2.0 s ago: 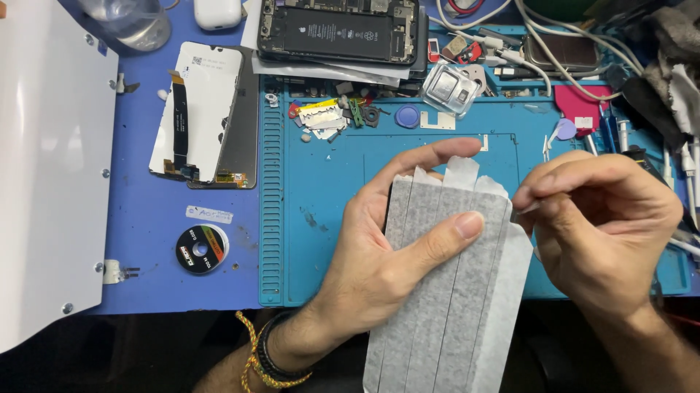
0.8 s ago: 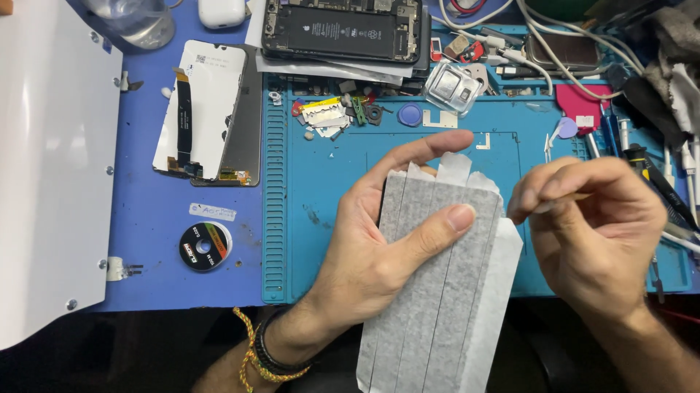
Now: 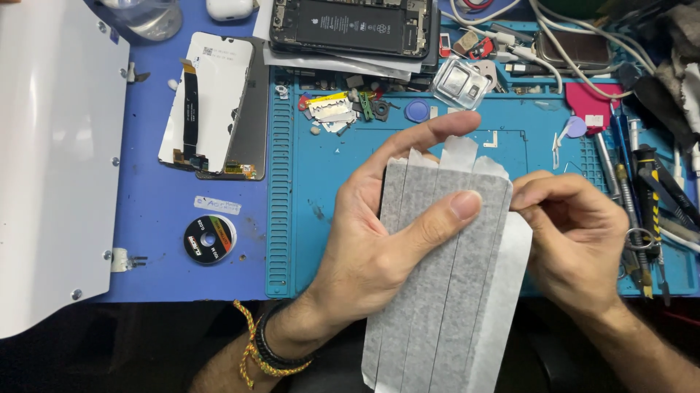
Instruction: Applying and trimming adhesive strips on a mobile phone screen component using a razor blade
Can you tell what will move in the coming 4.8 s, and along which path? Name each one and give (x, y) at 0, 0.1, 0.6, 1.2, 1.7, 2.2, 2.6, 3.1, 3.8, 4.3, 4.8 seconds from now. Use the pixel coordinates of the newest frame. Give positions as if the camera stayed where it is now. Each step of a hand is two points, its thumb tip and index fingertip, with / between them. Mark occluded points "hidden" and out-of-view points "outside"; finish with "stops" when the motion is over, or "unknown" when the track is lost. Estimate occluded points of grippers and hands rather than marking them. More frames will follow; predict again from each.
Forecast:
phone screen covered in white tape strips: (440, 278) (443, 280) (444, 283) (443, 279) (438, 274) (446, 278) (432, 260) (428, 258) (429, 257) (439, 257) (427, 249)
razor blade with yellow taped edge: (552, 214) (551, 215) (532, 254) (575, 205) (517, 264) (585, 237) (506, 253) (509, 213) (492, 275) (534, 284) (494, 264)
left hand: (471, 200)/(468, 130) (476, 202)/(474, 138) (477, 203)/(478, 137) (476, 195)/(472, 122) (470, 189)/(467, 118) (479, 193)/(473, 139) (463, 168)/(457, 102) (457, 165)/(453, 97) (457, 162)/(455, 92) (469, 163)/(464, 97) (454, 150)/(450, 80)
right hand: (520, 202)/(521, 204) (552, 200)/(554, 205) (520, 230)/(528, 234) (572, 211)/(569, 194) (505, 239)/(512, 247) (549, 228)/(578, 213) (495, 229)/(501, 237) (518, 203)/(520, 206) (476, 253)/(478, 264) (529, 272)/(521, 260) (480, 241)/(485, 253)

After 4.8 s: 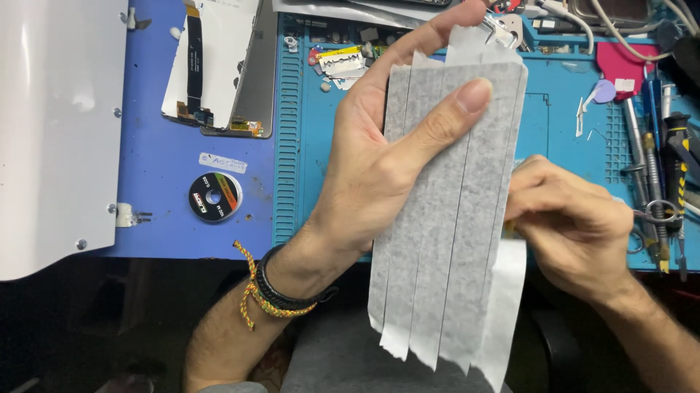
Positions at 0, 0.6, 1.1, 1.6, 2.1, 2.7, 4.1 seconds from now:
phone screen covered in white tape strips: (445, 204) (427, 193) (458, 212) (476, 169) (443, 138) (457, 150) (496, 169)
razor blade with yellow taped edge: (510, 229) (523, 267) (469, 274) (484, 237) (517, 234) (565, 127) (568, 243)
left hand: (483, 91)/(481, 16) (434, 66)/(412, 8) (473, 110)/(419, 25) (489, 163)/(491, 142) (457, 130)/(460, 113) (472, 140)/(480, 122) (511, 167)/(513, 131)
right hand: (496, 206)/(500, 218) (563, 296)/(551, 289) (477, 272)/(475, 264) (487, 241)/(484, 236) (526, 226)/(522, 224) (562, 143)/(565, 137) (549, 227)/(558, 219)

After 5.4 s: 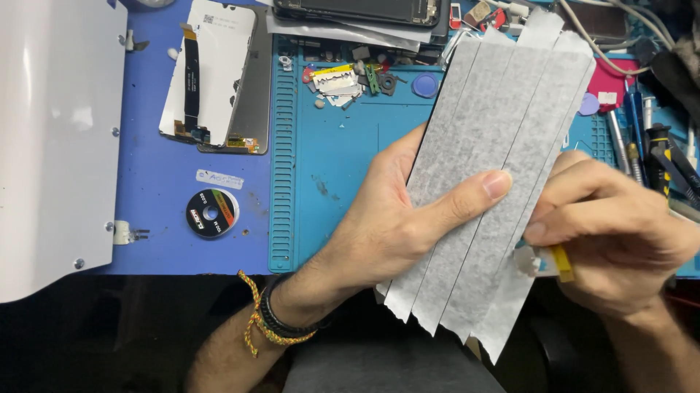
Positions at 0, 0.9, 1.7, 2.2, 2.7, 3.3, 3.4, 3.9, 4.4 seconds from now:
phone screen covered in white tape strips: (489, 183) (494, 178) (496, 174) (494, 175) (496, 180) (500, 185) (500, 186) (480, 162) (489, 167)
razor blade with yellow taped edge: (545, 262) (586, 204) (599, 227) (555, 258) (570, 208) (542, 251) (548, 252) (578, 204) (572, 237)
left hand: (499, 183)/(503, 146) (503, 180)/(502, 147) (505, 179)/(503, 143) (503, 179)/(502, 141) (507, 185)/(511, 143) (510, 187)/(514, 152) (514, 186)/(516, 154) (492, 161)/(489, 137) (502, 168)/(499, 133)
right hand: (533, 243)/(538, 240) (573, 183)/(582, 191) (573, 229)/(576, 208) (536, 255)/(547, 233) (561, 215)/(594, 192) (533, 208)/(557, 221) (535, 213)/(559, 218) (587, 190)/(621, 134) (552, 228)/(571, 210)

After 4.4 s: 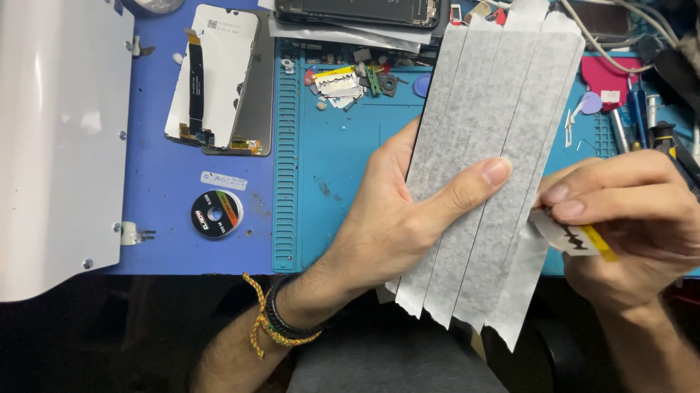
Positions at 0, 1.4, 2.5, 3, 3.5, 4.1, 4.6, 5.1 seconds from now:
razor blade with yellow taped edge: (573, 237) (548, 253) (538, 254) (545, 204) (530, 268) (573, 246) (574, 228) (556, 275)
left hand: (500, 168)/(498, 133) (501, 172)/(496, 137) (499, 165)/(494, 133) (496, 168)/(499, 128) (496, 164)/(492, 134) (494, 159)/(488, 144) (504, 161)/(499, 157) (509, 167)/(505, 155)
right hand: (553, 228)/(572, 210) (548, 226)/(539, 227) (548, 224)/(528, 228) (547, 158)/(541, 185) (559, 238)/(525, 236) (572, 231)/(561, 221) (541, 216)/(558, 208) (580, 254)/(552, 242)

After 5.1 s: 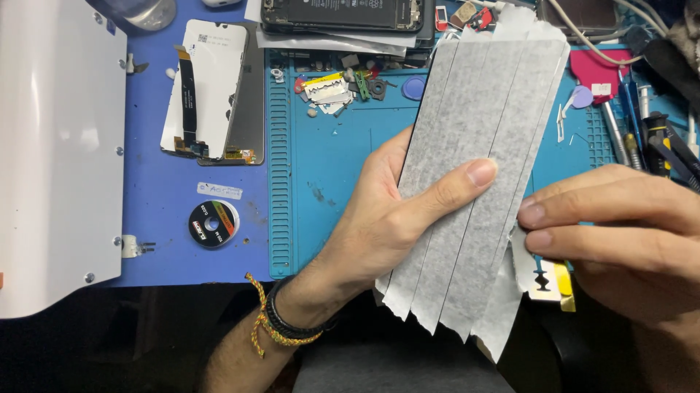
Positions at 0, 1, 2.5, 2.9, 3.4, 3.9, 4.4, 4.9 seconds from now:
phone screen covered in white tape strips: (477, 176) (466, 153) (462, 154) (462, 156) (467, 164) (475, 169) (464, 165) (473, 161)
razor blade with yellow taped edge: (542, 273) (591, 241) (571, 216) (615, 209) hidden hidden hidden hidden
left hand: (485, 169)/(485, 156) (482, 161)/(476, 124) (478, 164)/(459, 117) (478, 160)/(465, 116) (485, 167)/(477, 122) (491, 172)/(481, 128) (481, 171)/(472, 125) (492, 166)/(480, 120)
right hand: (565, 251)/(537, 240) (631, 238)/(599, 230) (608, 200)/(621, 203) (626, 199)/(654, 196) (529, 217)/(517, 176) (508, 232)/(521, 241) (544, 228)/(544, 210) (559, 254)/(539, 214)

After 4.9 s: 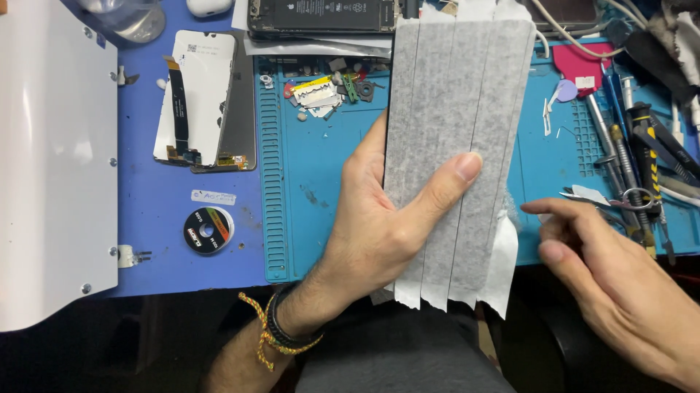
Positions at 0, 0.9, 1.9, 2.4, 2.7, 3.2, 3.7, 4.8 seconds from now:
phone screen covered in white tape strips: (454, 155) (430, 151) (442, 161) (446, 154) (453, 151) (453, 150) (441, 146) (426, 147)
razor blade with yellow taped edge: hidden (560, 165) (507, 233) (498, 240) (502, 248) (509, 260) hidden (569, 197)
left hand: (471, 159)/(459, 115) (448, 141)/(443, 102) (455, 147)/(454, 125) (457, 148)/(456, 118) (465, 153)/(461, 120) (461, 150)/(459, 128) (452, 137)/(451, 109) (439, 127)/(435, 91)
right hand: (549, 245)/(529, 207) (575, 175)/(562, 141) (492, 207)/(498, 218) (496, 215)/(496, 223) (520, 176)/(521, 177) (511, 215)/(509, 236) (481, 216)/(481, 213) (555, 195)/(572, 192)

